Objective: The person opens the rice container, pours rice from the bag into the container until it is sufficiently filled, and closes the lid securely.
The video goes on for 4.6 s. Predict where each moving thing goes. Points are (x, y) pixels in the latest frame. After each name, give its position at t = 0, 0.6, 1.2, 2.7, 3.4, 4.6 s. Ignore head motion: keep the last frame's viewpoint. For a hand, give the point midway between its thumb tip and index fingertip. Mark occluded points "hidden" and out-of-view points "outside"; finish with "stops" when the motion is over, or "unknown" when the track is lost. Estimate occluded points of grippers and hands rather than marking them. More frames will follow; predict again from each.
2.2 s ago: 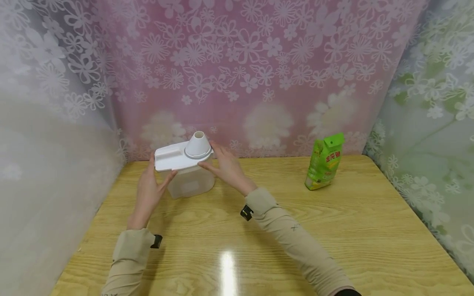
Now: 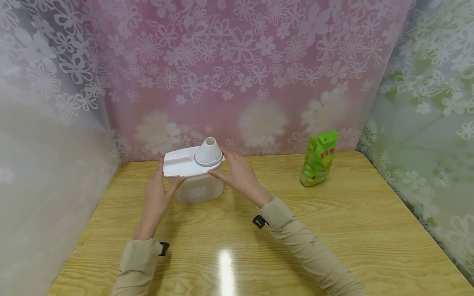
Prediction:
translucent rice container with white lid: (196, 173) (201, 176) (206, 177) (216, 180) (222, 183) (232, 185)
left hand: (178, 168) (184, 169) (189, 171) (200, 174) (205, 175) (217, 177)
right hand: (220, 160) (226, 163) (231, 165) (243, 171) (249, 173) (261, 176)

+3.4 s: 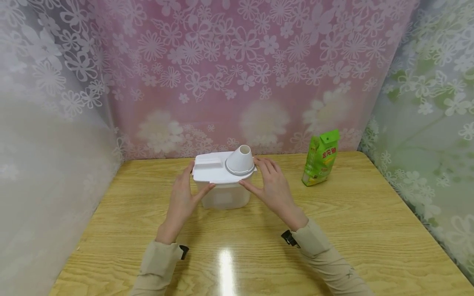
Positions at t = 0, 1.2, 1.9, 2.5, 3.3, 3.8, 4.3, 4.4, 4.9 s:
translucent rice container with white lid: (224, 181) (235, 183) (240, 185) (242, 186) stops
left hand: (208, 173) (219, 175) (224, 177) (226, 178) (227, 179) (228, 179) (228, 179) (227, 179) (219, 172)
right hand: (252, 171) (263, 174) (270, 177) stops

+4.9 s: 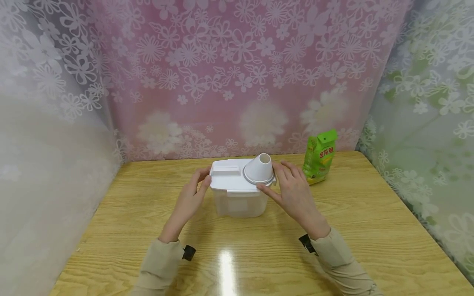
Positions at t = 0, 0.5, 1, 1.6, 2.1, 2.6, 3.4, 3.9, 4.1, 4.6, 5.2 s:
left hand: (217, 172) (217, 171) (217, 171) (217, 172) (219, 172) (217, 172) (214, 170) (214, 167) (217, 165) (244, 175) (246, 177)

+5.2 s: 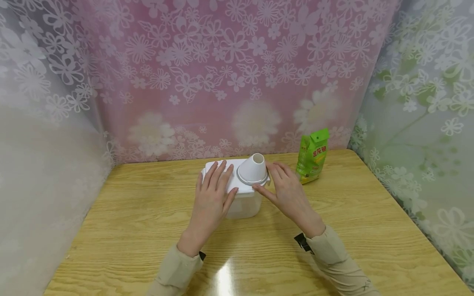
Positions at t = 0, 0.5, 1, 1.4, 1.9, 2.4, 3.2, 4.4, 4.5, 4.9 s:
right hand: (264, 175) (264, 174) (279, 164) (275, 171) (275, 174) (274, 173) (274, 173) (267, 167) (265, 169) (264, 170)

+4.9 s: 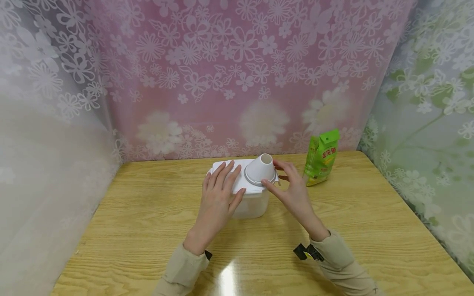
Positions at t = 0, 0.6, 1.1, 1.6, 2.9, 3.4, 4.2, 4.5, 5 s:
left hand: (247, 178) (227, 169) (226, 172) (226, 175) (226, 182) (233, 174) (232, 179) (234, 182) (235, 185)
right hand: (272, 171) (272, 171) (272, 172) (272, 169) (277, 164) (270, 183) (268, 175) (269, 173) (266, 169)

